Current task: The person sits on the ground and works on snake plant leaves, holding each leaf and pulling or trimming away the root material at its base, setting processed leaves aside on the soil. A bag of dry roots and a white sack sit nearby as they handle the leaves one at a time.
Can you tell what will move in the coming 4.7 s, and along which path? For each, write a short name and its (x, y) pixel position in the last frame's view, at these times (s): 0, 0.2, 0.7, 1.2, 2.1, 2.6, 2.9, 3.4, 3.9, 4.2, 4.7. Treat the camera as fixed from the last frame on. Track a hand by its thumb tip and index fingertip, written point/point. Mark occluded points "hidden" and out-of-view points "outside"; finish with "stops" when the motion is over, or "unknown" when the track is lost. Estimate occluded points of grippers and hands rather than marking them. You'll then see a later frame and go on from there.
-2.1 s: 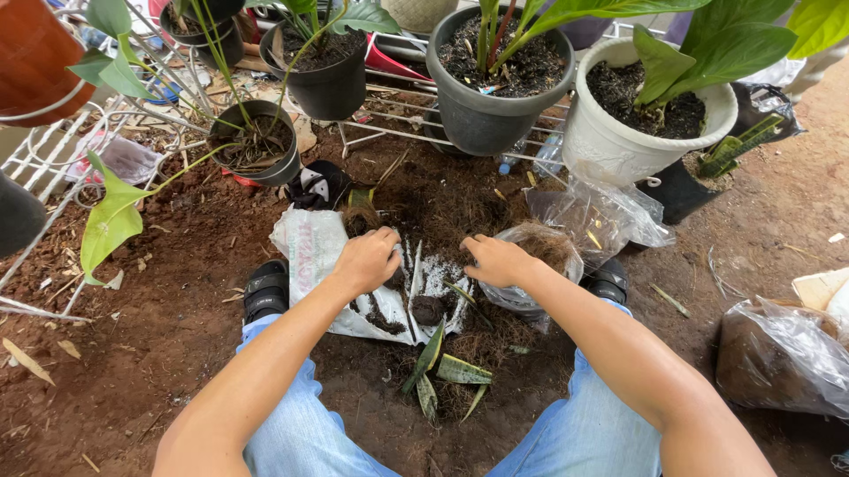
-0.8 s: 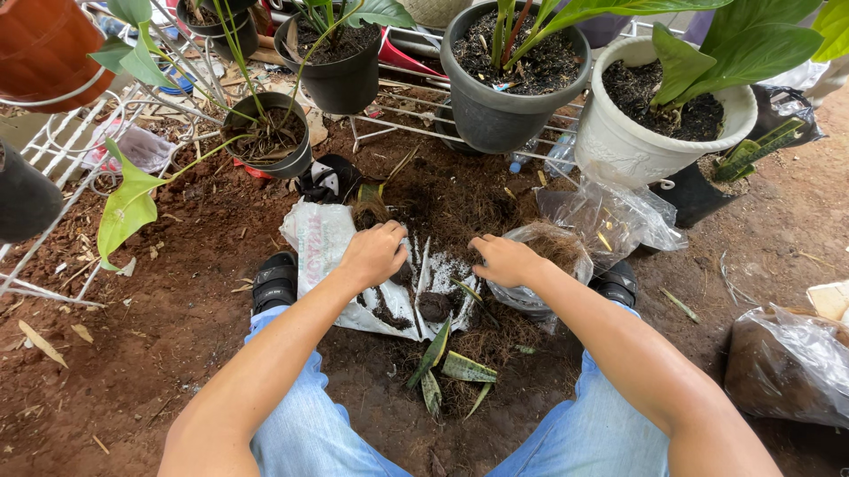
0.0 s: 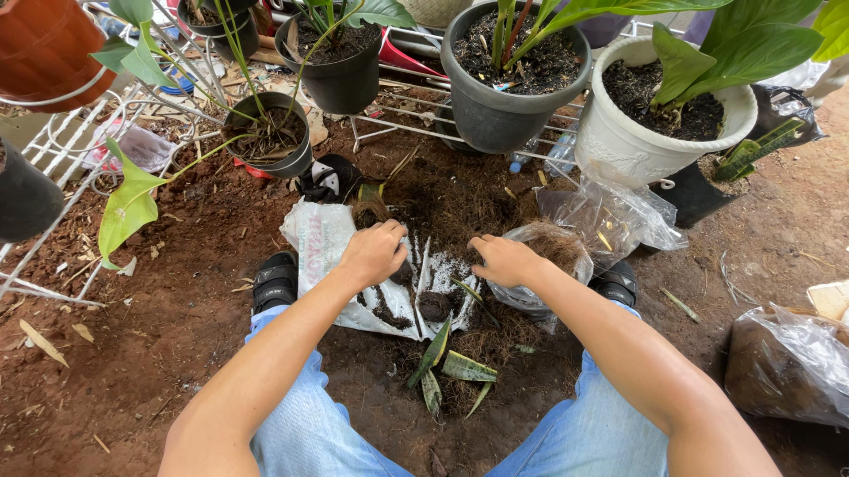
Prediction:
left hand: (403, 246)/(398, 239) (403, 245)/(399, 238) (402, 245)/(399, 238) (402, 246)/(398, 237) (402, 229)/(400, 218) (434, 231)/(429, 219) (453, 262)/(443, 251) (427, 302)/(415, 297) (415, 341)/(406, 334) (411, 338)/(404, 338) (433, 349)/(428, 343)
right hand: (475, 270)/(474, 247) (475, 270)/(473, 245) (474, 270)/(473, 246) (473, 270)/(473, 247) (470, 262)/(471, 236) (466, 270)/(468, 244) (463, 272)/(470, 255) (461, 319)/(466, 304) (430, 351)/(426, 322) (429, 348)/(430, 336) (435, 339)/(438, 333)

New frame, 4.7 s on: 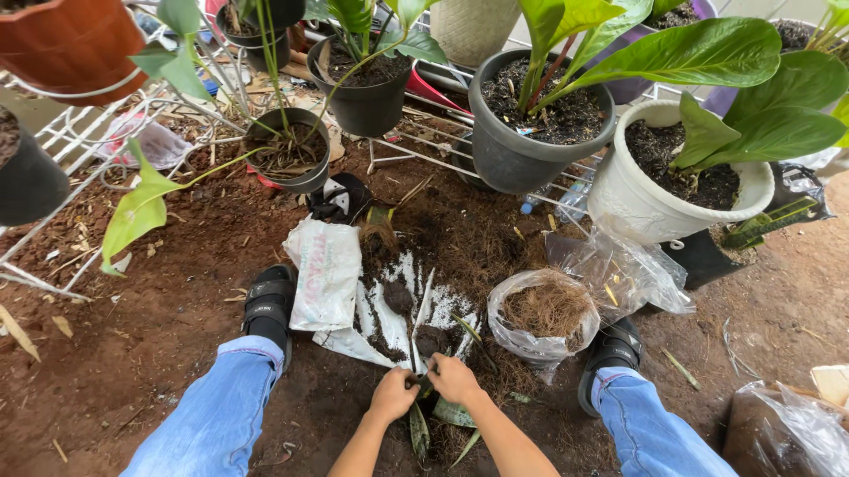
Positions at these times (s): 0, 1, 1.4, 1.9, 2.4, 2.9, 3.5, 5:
pointed yellow-edged snake plant leaf: (423, 386) (424, 385) (421, 378) (409, 360) (400, 347) (399, 345) (395, 351) (406, 280)
dark ball of soil and roots: (430, 341) (430, 341) (430, 341) (430, 341) (430, 341) (431, 350) (432, 357) (441, 313)
left hand: (423, 383)/(419, 376) (423, 379)/(422, 370) (421, 374)/(418, 363) (413, 367)/(407, 360) (401, 369)/(396, 364) (399, 372)/(394, 366) (395, 371)/(390, 366) (421, 271)/(418, 271)
right hand: (426, 373)/(429, 367) (442, 371)/(455, 328) (438, 375)/(448, 340) (441, 372)/(447, 355) (436, 359)/(446, 333) (424, 367)/(442, 340) (424, 355)/(444, 341) (425, 300)/(444, 290)

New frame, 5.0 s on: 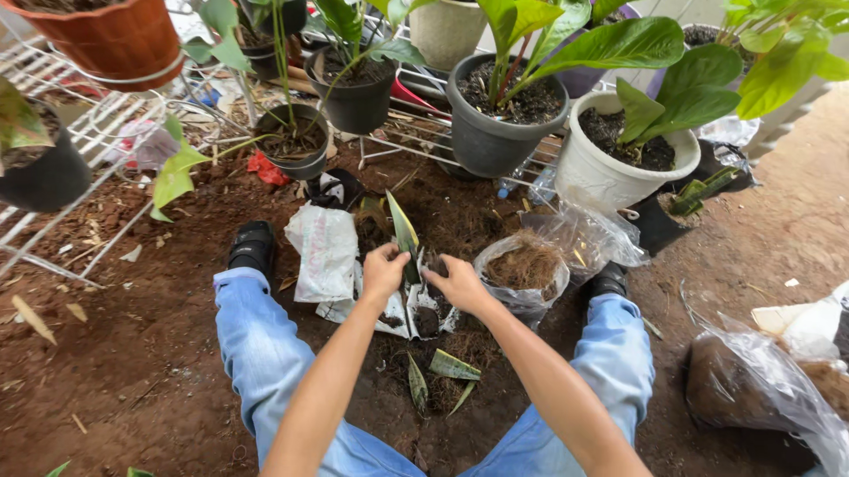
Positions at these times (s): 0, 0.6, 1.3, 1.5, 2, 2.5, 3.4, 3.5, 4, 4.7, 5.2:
pointed yellow-edged snake plant leaf: (403, 231) (413, 224) (418, 234) (418, 235) (423, 240) (428, 242) (440, 238) (435, 239) (445, 239) (457, 242) (453, 242)
dark ball of soil and roots: (434, 268) (457, 248) (455, 271) (452, 270) (449, 265) (439, 263) (447, 266) stops
left hand: (412, 247)/(409, 248) (418, 249)/(422, 244) (425, 260)/(430, 255) (425, 258)/(431, 255) (426, 263)/(430, 256) (430, 268)/(434, 259) (445, 281)/(446, 264) (444, 280)/(442, 262) (449, 282)/(443, 262) (454, 293)/(455, 270) (449, 290)/(451, 270)
right hand: (417, 271)/(434, 265) (449, 270)/(454, 261) (467, 281)/(463, 286) (458, 283)/(456, 293) (456, 284)/(457, 281) (443, 290)/(451, 296) (443, 290)/(452, 279) (443, 286)/(443, 276) (458, 280)/(453, 288) (458, 278)/(449, 277) (449, 279)/(440, 280)

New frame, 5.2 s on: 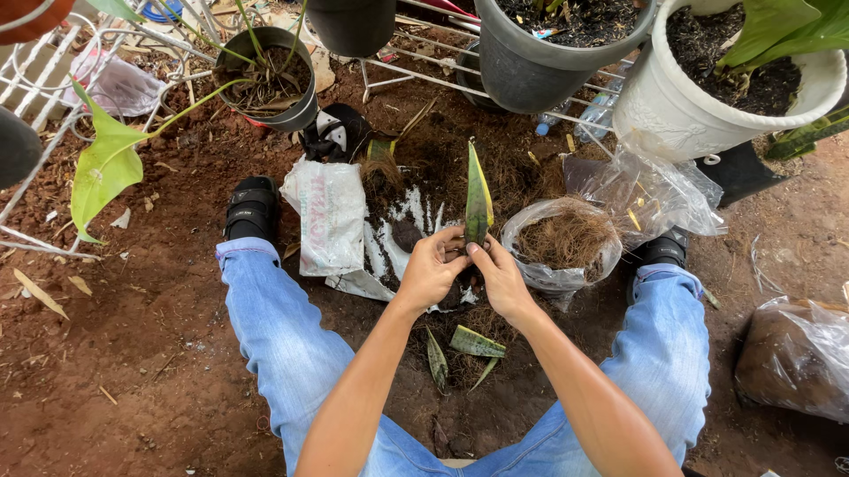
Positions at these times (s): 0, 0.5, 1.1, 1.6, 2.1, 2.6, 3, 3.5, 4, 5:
pointed yellow-edged snake plant leaf: (478, 200) (483, 202) (476, 197) (474, 196) (475, 196) (472, 197) (473, 196) (466, 198) (460, 191) (436, 184)
left hand: (472, 259)/(474, 233) (472, 259)/(472, 232) (472, 253)/(467, 227) (469, 252)/(462, 224) (470, 253)/(466, 225) (465, 250)/(466, 229) (462, 246)/(462, 226) (461, 242)/(464, 232) (462, 236)/(459, 227) (445, 223)/(443, 218)
right hand: (473, 245)/(462, 244) (479, 247)/(466, 250) (482, 239)/(468, 237) (484, 237)/(477, 234) (474, 243)/(462, 247) (475, 241)/(462, 245) (471, 242)/(460, 246) (457, 257)/(455, 238) (458, 256)/(464, 234) (465, 260)/(464, 247)

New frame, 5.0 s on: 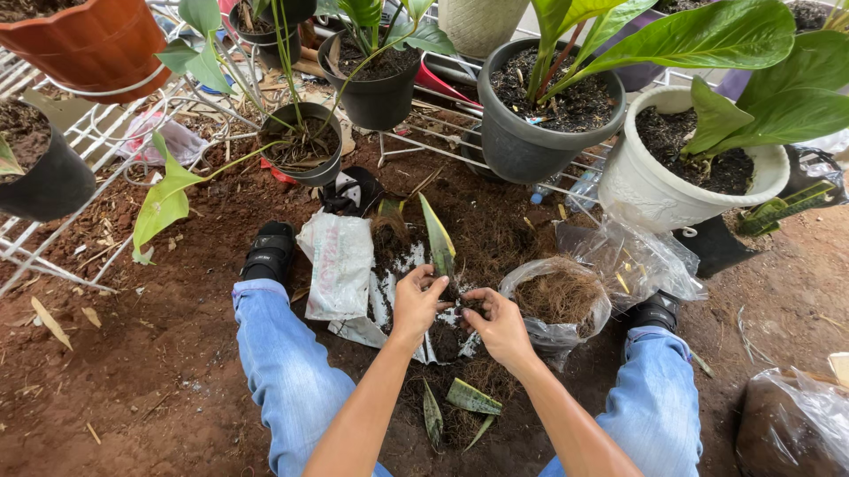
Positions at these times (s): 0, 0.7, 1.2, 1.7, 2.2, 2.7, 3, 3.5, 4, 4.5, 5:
pointed yellow-edged snake plant leaf: (439, 241) (452, 253) (454, 255) (464, 259) (463, 252) (464, 253) (467, 257) (466, 258) (464, 260) (461, 256) (473, 254)
left hand: (446, 277)/(445, 273) (459, 289)/(456, 288) (458, 294)/(455, 292) (463, 298)/(456, 298) (459, 293)/(454, 292) (461, 295)/(455, 296) (463, 298)/(455, 296) (461, 300)/(454, 298) (457, 302)/(451, 297) (455, 298)/(449, 297) (455, 295)/(460, 293)
right hand: (464, 313)/(464, 301) (464, 308)/(474, 300) (466, 312)/(474, 305) (466, 315)/(472, 298) (461, 311)/(473, 290) (464, 313)/(476, 290) (458, 317)/(473, 289) (457, 314)/(473, 286) (451, 319)/(461, 297) (453, 316)/(467, 293) (463, 307)/(462, 298)

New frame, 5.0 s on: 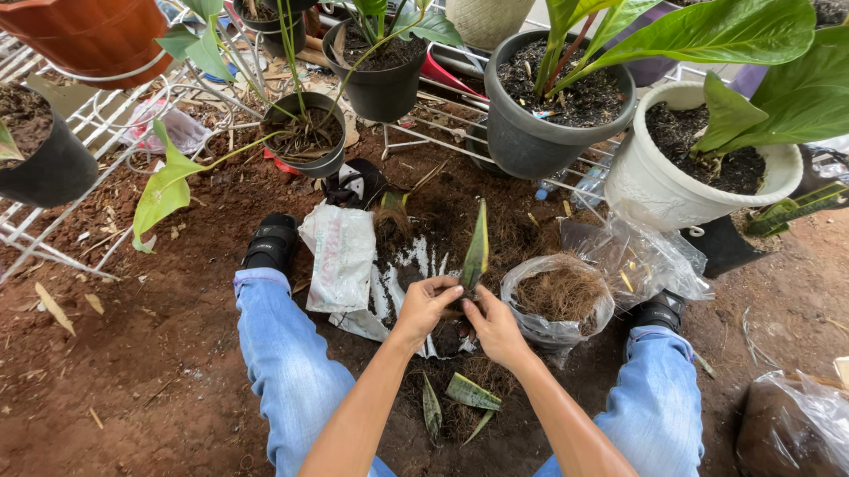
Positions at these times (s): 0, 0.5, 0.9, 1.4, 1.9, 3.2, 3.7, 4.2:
left hand: (456, 290)/(462, 289) (455, 288)/(461, 282) (459, 296)/(460, 287) (467, 306)/(467, 288) (467, 304)/(467, 289) (472, 313)/(468, 286) (468, 313)/(473, 289) (453, 287)/(459, 279)
right hand: (464, 302)/(464, 293) (464, 298)/(465, 286) (472, 290)/(459, 295) (478, 289)/(462, 300) (474, 290)/(459, 296) (471, 293)/(460, 299) stops

